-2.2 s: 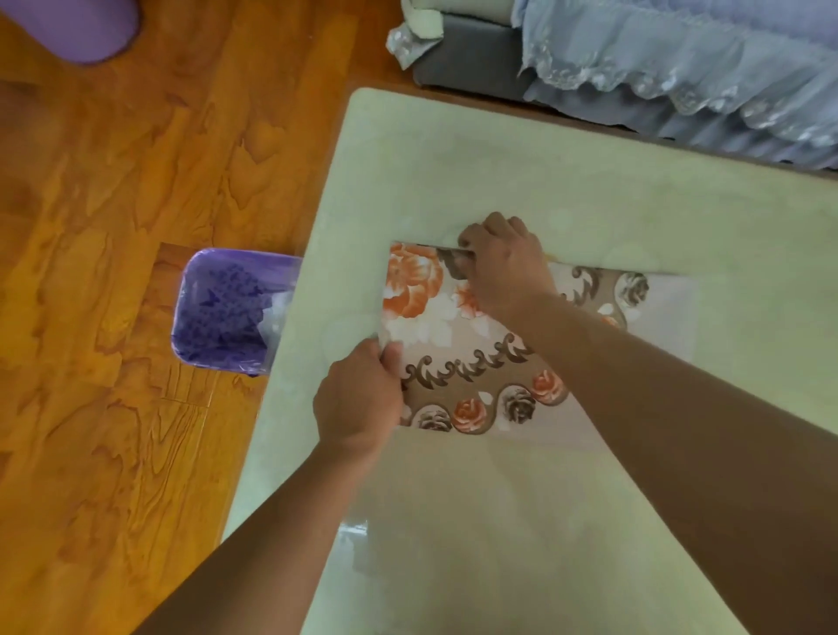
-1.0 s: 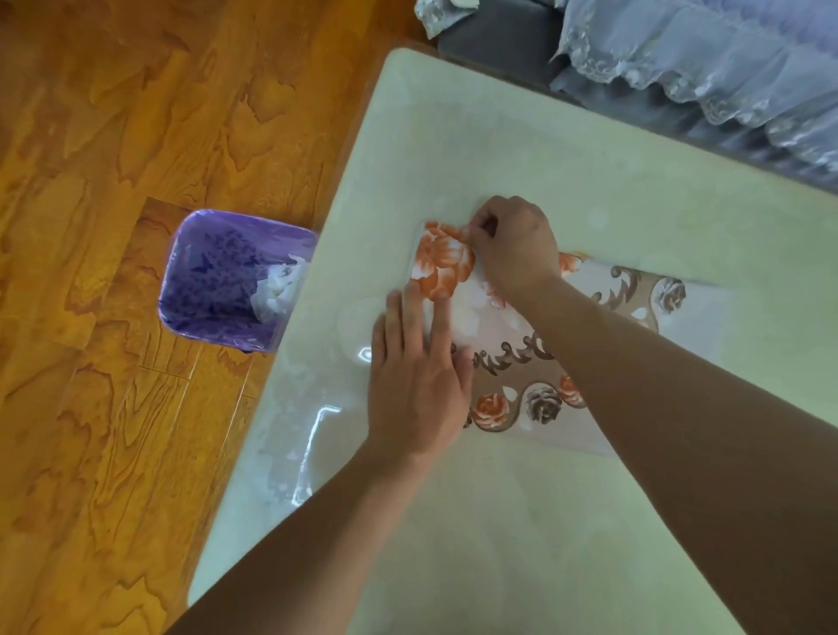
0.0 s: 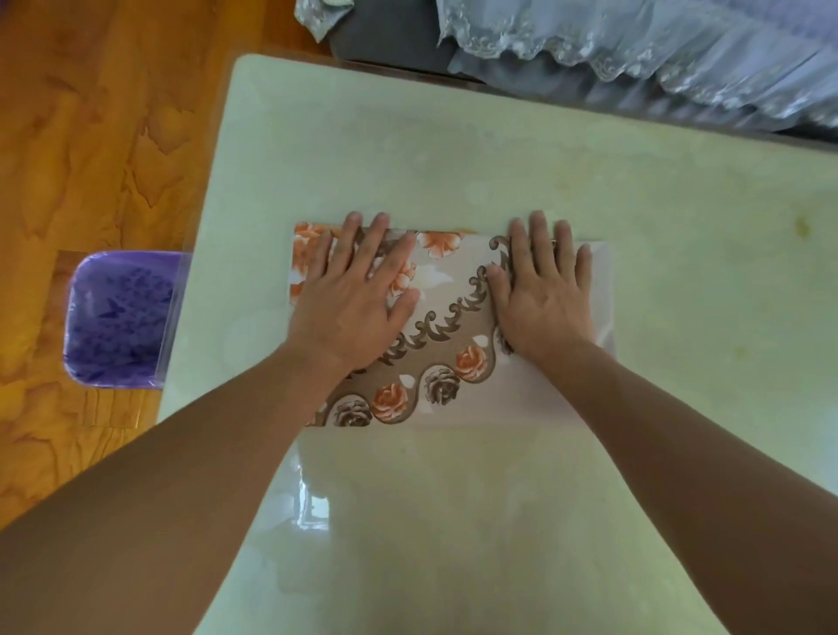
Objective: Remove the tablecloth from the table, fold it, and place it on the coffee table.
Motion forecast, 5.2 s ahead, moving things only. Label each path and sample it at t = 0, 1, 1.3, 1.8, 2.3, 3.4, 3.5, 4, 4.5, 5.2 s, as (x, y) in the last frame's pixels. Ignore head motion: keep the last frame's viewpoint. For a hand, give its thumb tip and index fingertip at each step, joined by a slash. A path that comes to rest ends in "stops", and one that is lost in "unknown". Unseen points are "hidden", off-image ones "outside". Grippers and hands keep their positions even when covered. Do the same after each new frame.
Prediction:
floral beige tablecloth: (452, 327) (449, 330) (448, 330) (450, 330) (447, 332) (543, 446) (554, 458) (562, 467) (556, 457) (568, 441)
left hand: (412, 286)/(404, 229) (429, 346)/(418, 290) (429, 346)/(415, 290) (429, 346)/(416, 289) (427, 346)/(415, 291) (404, 477)/(405, 468) (420, 508)/(414, 494) (384, 455)/(400, 420) (366, 485)/(404, 422) (399, 464)/(418, 435)
right hand: (499, 262)/(524, 219) (527, 370)/(544, 324) (587, 367)/(623, 320) (572, 239)/(618, 207) (588, 284)/(614, 239) (673, 526)/(674, 536) (682, 543)/(682, 550) (729, 518)/(702, 491) (713, 529)/(688, 476) (721, 532)/(694, 487)

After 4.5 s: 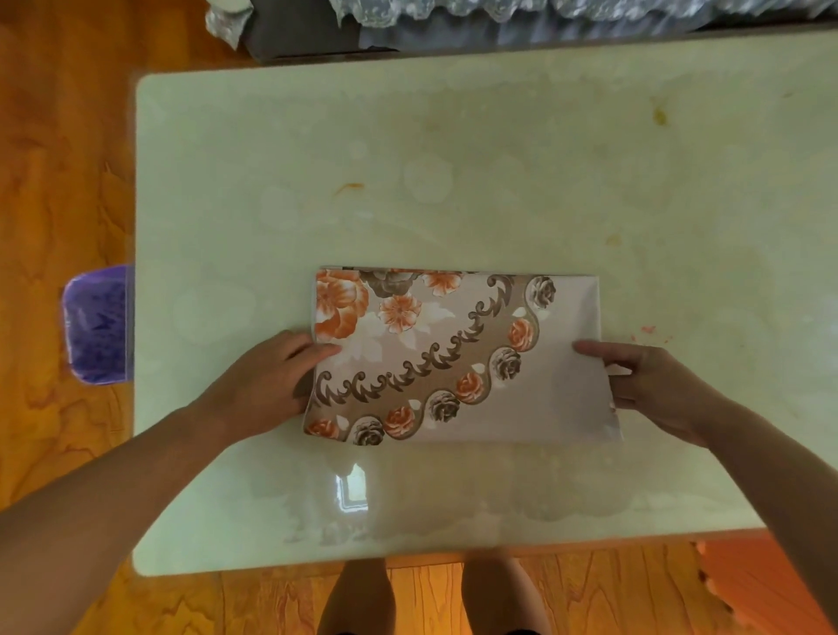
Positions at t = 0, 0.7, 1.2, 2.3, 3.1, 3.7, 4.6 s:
floral beige tablecloth: (458, 356) (459, 338) (455, 313) (462, 310) (460, 311) (452, 312) (405, 308)
left hand: (307, 406)/(329, 351) (317, 377)/(337, 358) (312, 305)/(311, 317) (450, 316)/(451, 270) (448, 318)/(445, 268) (422, 316)/(426, 264) (502, 299)/(492, 252)
right hand: (598, 389)/(576, 351) (593, 385)/(579, 358) (594, 306)/(595, 330) (605, 294)/(597, 321) (485, 284)/(503, 246) (523, 282)/(559, 245) (525, 283)/(556, 241)

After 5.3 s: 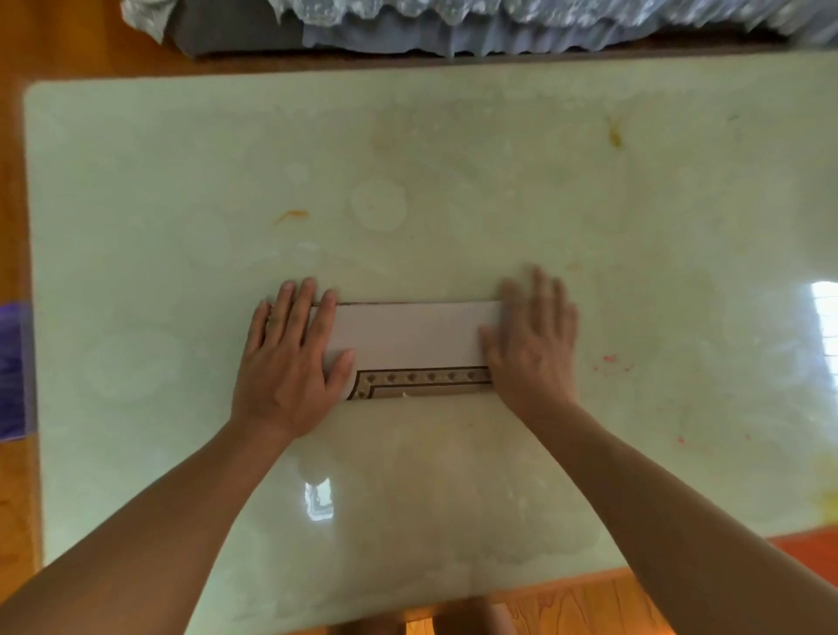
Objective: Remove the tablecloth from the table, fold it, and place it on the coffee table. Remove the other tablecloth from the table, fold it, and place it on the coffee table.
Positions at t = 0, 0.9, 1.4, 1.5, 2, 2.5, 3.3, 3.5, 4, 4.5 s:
floral beige tablecloth: (409, 350) (522, 429) outside outside outside outside hidden hidden hidden hidden
left hand: (342, 350)/(320, 292) (384, 381)/(391, 359) outside outside (762, 442)/(711, 396) (825, 525)/(761, 477) unknown
right hand: (492, 326)/(516, 278) (649, 449)/(624, 437) outside outside outside outside unknown

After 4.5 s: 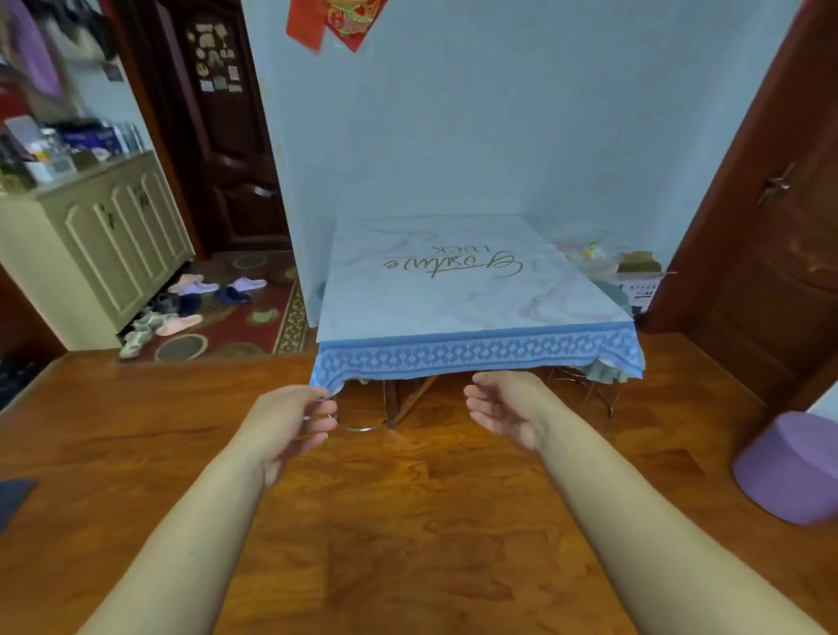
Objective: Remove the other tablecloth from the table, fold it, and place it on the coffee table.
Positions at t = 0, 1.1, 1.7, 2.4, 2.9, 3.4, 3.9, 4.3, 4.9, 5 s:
white marble-print tablecloth with gold lettering: (452, 264) (452, 264) (443, 266) (438, 296) (451, 301) (449, 297) (449, 299) (462, 332) (567, 359) (649, 381)
left hand: (319, 391)/(330, 393) (321, 316)/(323, 324) (317, 298)/(322, 302) (348, 275)/(356, 272) (412, 366)/(418, 334) (400, 353)/(377, 347) (385, 321)/(383, 324) (364, 341)/(363, 340) (405, 289)/(409, 286) (438, 251)/(441, 250)
right hand: (479, 381)/(470, 380) (403, 327)/(398, 322) (435, 309)/(422, 318) (408, 328)/(405, 335) (493, 316)/(496, 337) (557, 306)/(541, 329) (547, 308)/(548, 312) (551, 355)/(548, 359) (809, 415)/(800, 412) outside

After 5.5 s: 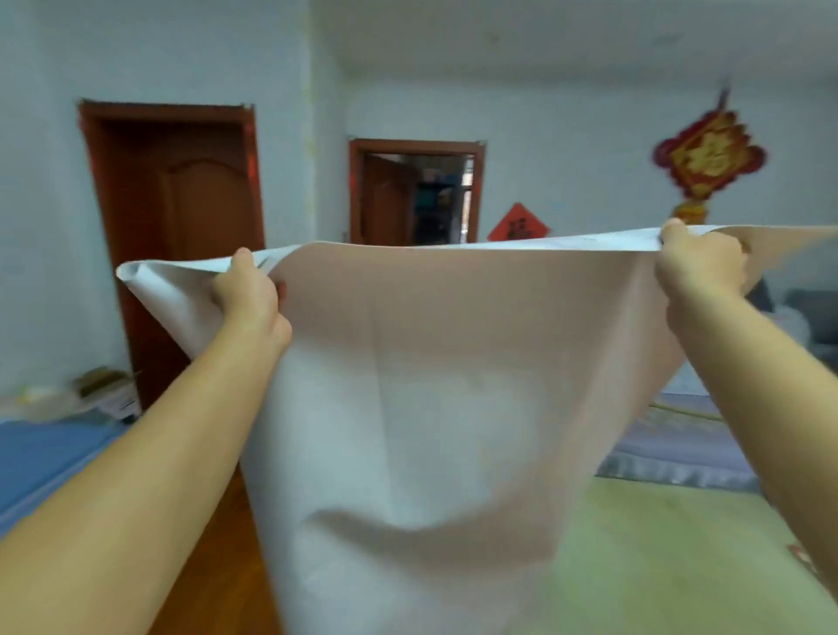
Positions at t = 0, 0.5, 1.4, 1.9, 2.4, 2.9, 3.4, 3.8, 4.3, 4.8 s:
white marble-print tablecloth with gold lettering: (439, 426) (662, 466) (749, 474) (744, 437) (721, 535) (760, 532) (777, 561) (812, 566) (786, 574) (761, 522)
left hand: (250, 255)/(260, 254) (477, 297)/(466, 307) (616, 334)/(600, 340) (689, 326)/(678, 332) (721, 618)/(728, 630) (795, 616)/outside outside outside outside (693, 540)/(705, 535)
right hand: (680, 224)/(687, 251) outside outside outside outside outside outside outside outside outside

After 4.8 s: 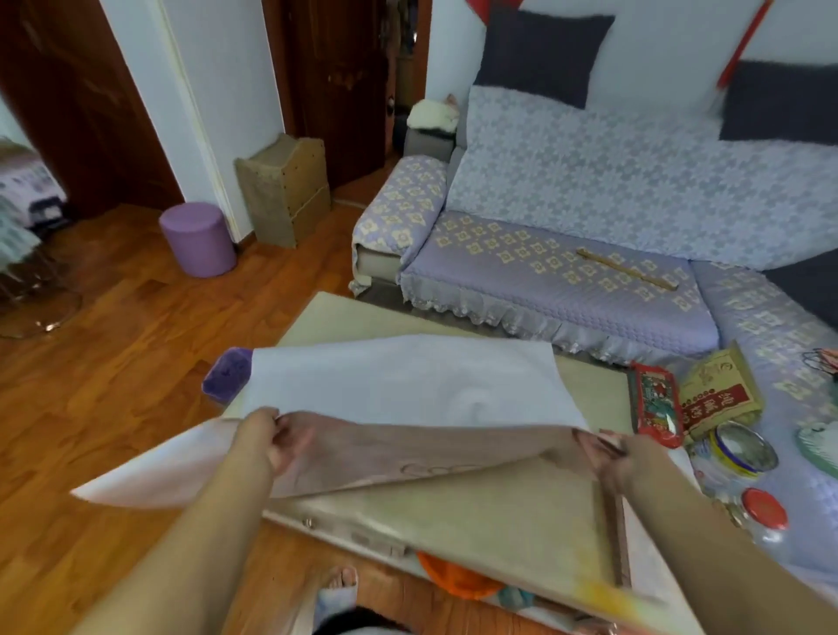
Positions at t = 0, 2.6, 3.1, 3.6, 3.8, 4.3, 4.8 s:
white marble-print tablecloth with gold lettering: (399, 412) hidden (328, 479) (390, 427) (421, 397) (410, 409) (404, 408)

